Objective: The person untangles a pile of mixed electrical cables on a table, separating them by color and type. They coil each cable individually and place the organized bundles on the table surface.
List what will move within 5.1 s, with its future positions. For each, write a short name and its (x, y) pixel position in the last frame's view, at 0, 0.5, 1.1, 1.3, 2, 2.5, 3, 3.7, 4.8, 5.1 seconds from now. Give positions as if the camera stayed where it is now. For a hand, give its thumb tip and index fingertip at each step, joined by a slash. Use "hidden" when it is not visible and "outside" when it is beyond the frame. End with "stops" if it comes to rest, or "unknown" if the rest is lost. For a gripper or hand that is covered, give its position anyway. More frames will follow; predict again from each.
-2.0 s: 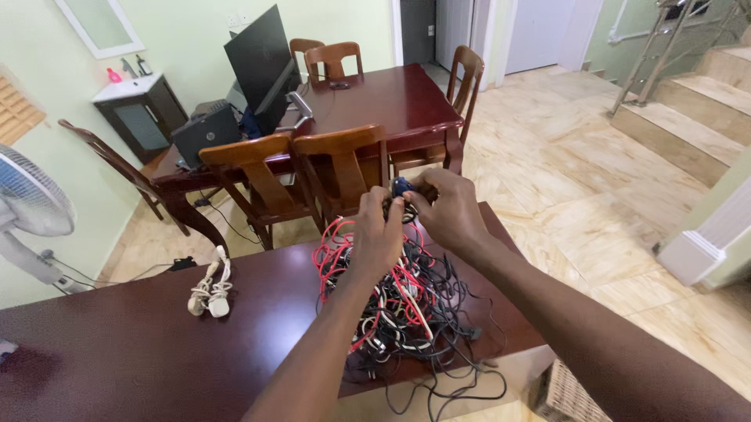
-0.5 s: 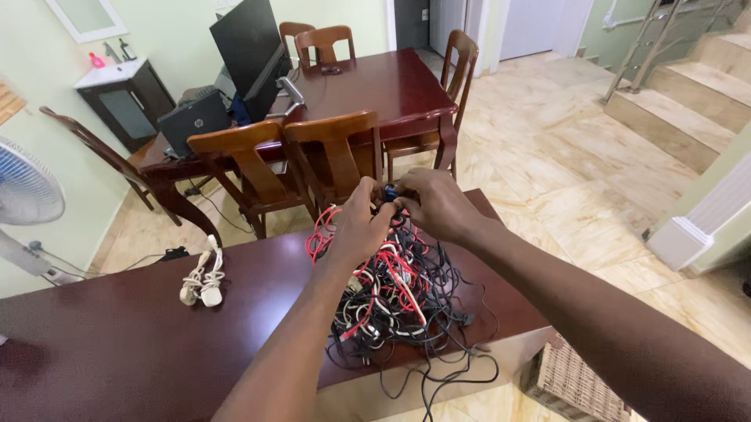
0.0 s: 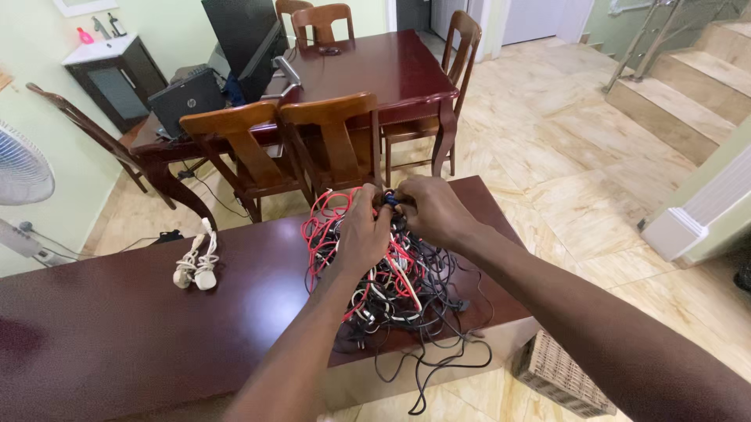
bundled black cable with blue connectors: (391, 203) (391, 203) (394, 233) (393, 217) (348, 210) (186, 301) (107, 359) (99, 367) stops
left hand: (388, 206)/(379, 199) (393, 211)/(384, 201) (386, 225)/(389, 216) (387, 225)/(384, 210) (313, 227)/(336, 214) (185, 342)/(183, 331) (97, 390)/(95, 388) (88, 352)/(114, 344) (392, 309)/(391, 315) (387, 317)/(384, 314)
right hand: (403, 206)/(400, 198) (400, 202)/(404, 199) (394, 201)/(386, 201) (392, 177)/(383, 186) (350, 159)/(339, 177) (183, 279)/(180, 280) (120, 342)/(118, 334) (161, 325)/(162, 332) (415, 308)/(414, 306) (413, 323)/(406, 312)

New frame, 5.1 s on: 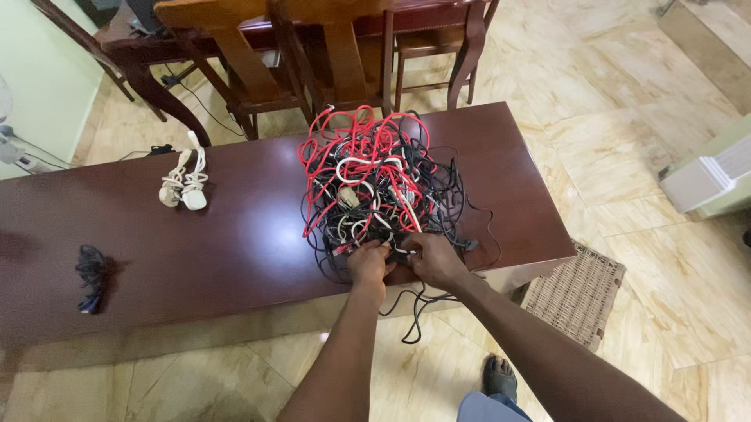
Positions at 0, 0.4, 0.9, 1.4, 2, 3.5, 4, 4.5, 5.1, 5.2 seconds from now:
black power cable: hidden hidden (449, 185) (452, 147) (468, 70) (436, 44) (436, 14) (452, 17) (428, 3) (427, 4)
left hand: (385, 244)/(382, 240) (391, 230)/(391, 236) (424, 181)/(425, 183) (430, 168)/(410, 156) (462, 95)/(448, 98) (382, 60)/(370, 52) outside outside/(390, 16) outside outside
right hand: (412, 253)/(405, 241) (426, 223)/(427, 224) (448, 199)/(450, 193) (475, 112)/(477, 121) (503, 23)/(481, 37) outside outside (456, 37)/(459, 18) (484, 57)/(478, 65) (491, 29)/(481, 71)

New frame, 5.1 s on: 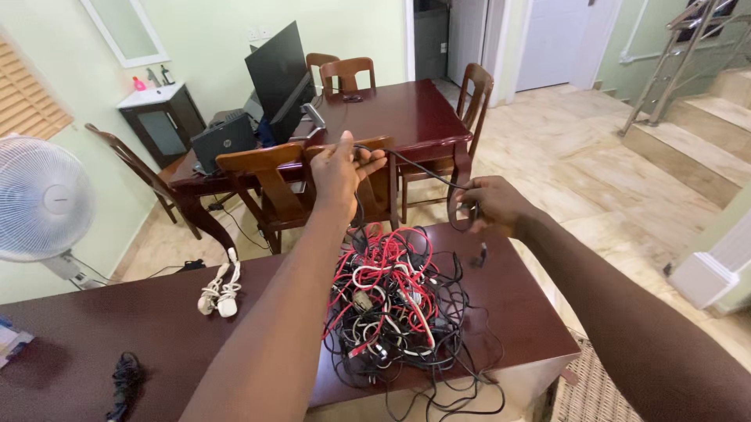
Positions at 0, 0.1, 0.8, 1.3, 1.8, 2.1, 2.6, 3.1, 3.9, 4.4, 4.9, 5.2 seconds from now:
black power cable: (417, 166) (415, 168) (416, 158) (402, 125) (439, 170) (428, 164) (418, 190) (407, 201) (386, 183) (361, 170) (416, 189) (391, 186)
left hand: (342, 133)/(350, 150) (335, 131)/(347, 144) (287, 117)/(301, 129) (403, 187)/(396, 204) (427, 183)/(437, 189) (406, 164)/(420, 167) (384, 155)/(410, 164) (407, 145)/(398, 176) (396, 189)/(401, 196) (363, 171)/(373, 174) (392, 191)/(398, 218) (400, 194)/(399, 204)
right hand: (462, 195)/(458, 200) (462, 180)/(460, 205) (525, 204)/(525, 217) (471, 111)/(450, 122) (468, 139)/(492, 125) (448, 167)/(438, 190) (416, 204)/(412, 229) (411, 215)/(403, 231) (405, 242)/(406, 245) (425, 239)/(417, 248) (428, 155)/(429, 153) (414, 195)/(417, 203)

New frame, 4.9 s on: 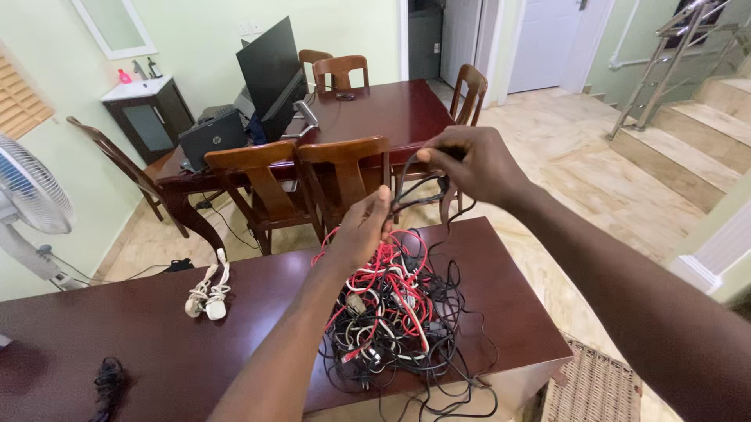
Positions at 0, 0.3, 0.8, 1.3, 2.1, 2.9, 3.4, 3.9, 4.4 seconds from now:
black power cable: (411, 191) (385, 187) (374, 198) (404, 233) (381, 207) (412, 234) (388, 208) (379, 209) (412, 233)
left hand: (386, 192)/(392, 220) (394, 195)/(393, 205) (381, 197)/(379, 207) (406, 240)/(404, 232) (383, 209)/(374, 221) (413, 247)/(413, 251) (394, 213)/(394, 213) (375, 212)/(368, 212) (413, 245)/(416, 237)
right hand: (423, 156)/(424, 154) (408, 197)/(410, 204) (414, 246)/(412, 263) (421, 219)/(427, 218) (401, 259)/(398, 275) (419, 187)/(428, 204) (403, 233)/(410, 257) (415, 270)/(422, 275) (419, 198)/(416, 205)

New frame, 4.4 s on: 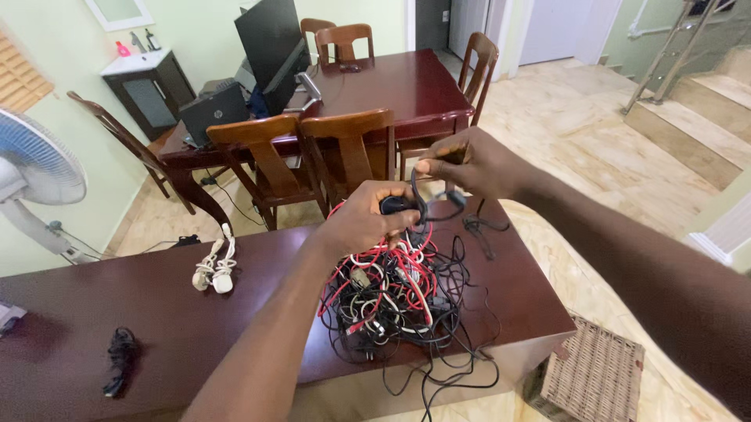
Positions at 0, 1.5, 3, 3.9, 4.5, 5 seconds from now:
black power cable: (415, 206) (400, 214) (407, 219) (405, 216) (366, 187) (351, 177)
left hand: (417, 219)/(419, 211) (390, 217)/(394, 207) (399, 232)/(405, 224) (413, 232)/(405, 214) (373, 181)/(367, 197) (360, 169)/(350, 183)
right hand: (423, 170)/(420, 178) (415, 195)/(423, 192) (422, 189)/(427, 185) (412, 223)/(416, 239) (405, 232)/(403, 239) (420, 264)/(430, 272)

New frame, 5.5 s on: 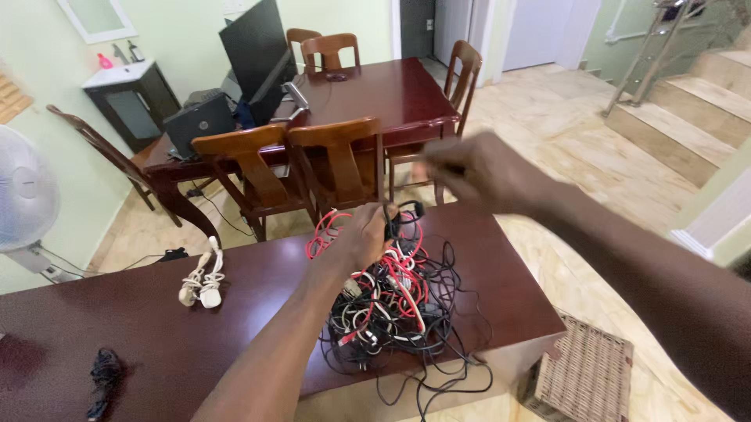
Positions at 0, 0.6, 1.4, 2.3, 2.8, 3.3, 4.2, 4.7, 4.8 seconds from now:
black power cable: (401, 220) (393, 199) (338, 181) (342, 177) (346, 183) (379, 170) (417, 205) (392, 189) (380, 184)
left hand: (398, 225)/(394, 215) (417, 197)/(400, 219) (322, 165)/(332, 175) (325, 160)/(336, 173) (343, 170)/(347, 180) (372, 155)/(380, 170) (402, 178)/(415, 212) (412, 191)/(401, 193) (398, 180)/(390, 190)
right hand: (427, 177)/(422, 173) (412, 227)/(410, 239) (442, 249)/(434, 245) (446, 225)/(444, 226) (469, 192)/(466, 192) (429, 217)/(424, 230) (412, 174)/(414, 177) (408, 204)/(405, 222) (406, 212)/(402, 226)

